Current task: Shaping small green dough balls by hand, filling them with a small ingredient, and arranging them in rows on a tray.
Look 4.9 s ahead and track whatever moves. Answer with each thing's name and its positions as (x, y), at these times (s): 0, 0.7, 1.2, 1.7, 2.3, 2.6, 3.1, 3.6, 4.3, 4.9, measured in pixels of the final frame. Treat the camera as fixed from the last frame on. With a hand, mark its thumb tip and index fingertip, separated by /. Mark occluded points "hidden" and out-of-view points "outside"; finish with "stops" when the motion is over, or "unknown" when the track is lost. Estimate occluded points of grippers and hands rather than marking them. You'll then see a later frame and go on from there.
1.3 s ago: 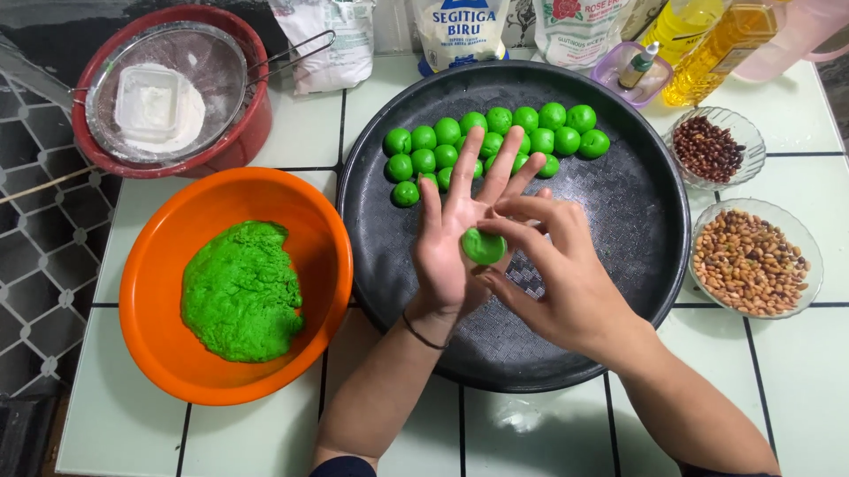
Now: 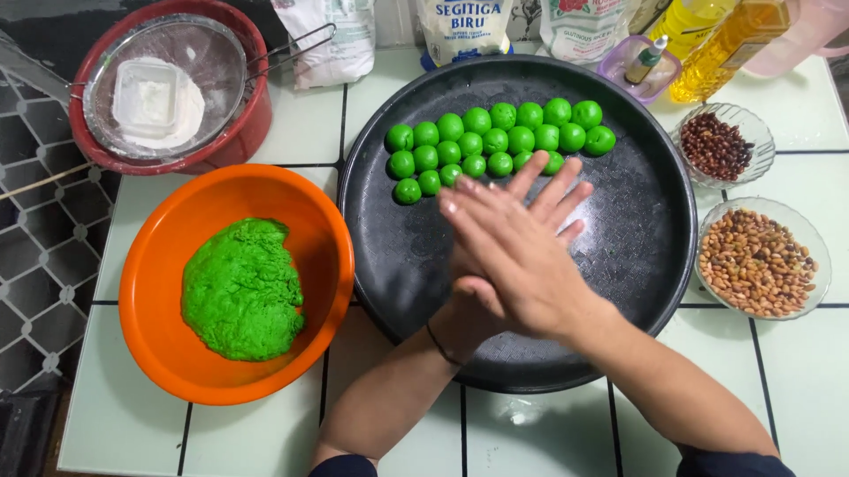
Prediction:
small green dough ball: hidden hidden hidden hidden hidden hidden hidden (486, 236) (492, 237) (488, 264)
left hand: (479, 202)/(544, 159) (445, 203)/(528, 157) (453, 202)/(536, 155) (461, 192)/(526, 145) (428, 177)/(511, 136) (432, 169)/(513, 135) (411, 176)/(485, 134) (421, 176)/(506, 134) (411, 174)/(491, 129) (415, 172)/(511, 132)
right hand: (448, 302)/(437, 228) (450, 293)/(439, 235) (474, 258)/(459, 206) (460, 272)/(441, 224) (442, 253)/(447, 185) (449, 235)/(466, 162) (439, 261)/(439, 195) (455, 246)/(469, 173) (464, 243)/(472, 174) (470, 265)/(468, 212)

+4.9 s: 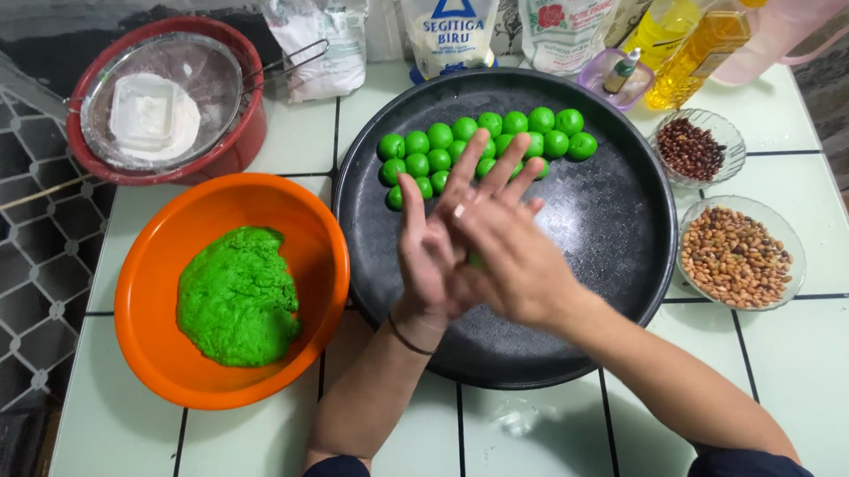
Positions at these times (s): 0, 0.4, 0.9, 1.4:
small green dough ball: (476, 260) (487, 239) hidden hidden
left hand: (404, 175)/(494, 135) (422, 181)/(498, 143) (444, 187)/(515, 153) (411, 177)/(498, 141)
right hand: (459, 262)/(455, 209) (462, 249)/(463, 187) (456, 263)/(455, 204) (452, 258)/(457, 194)

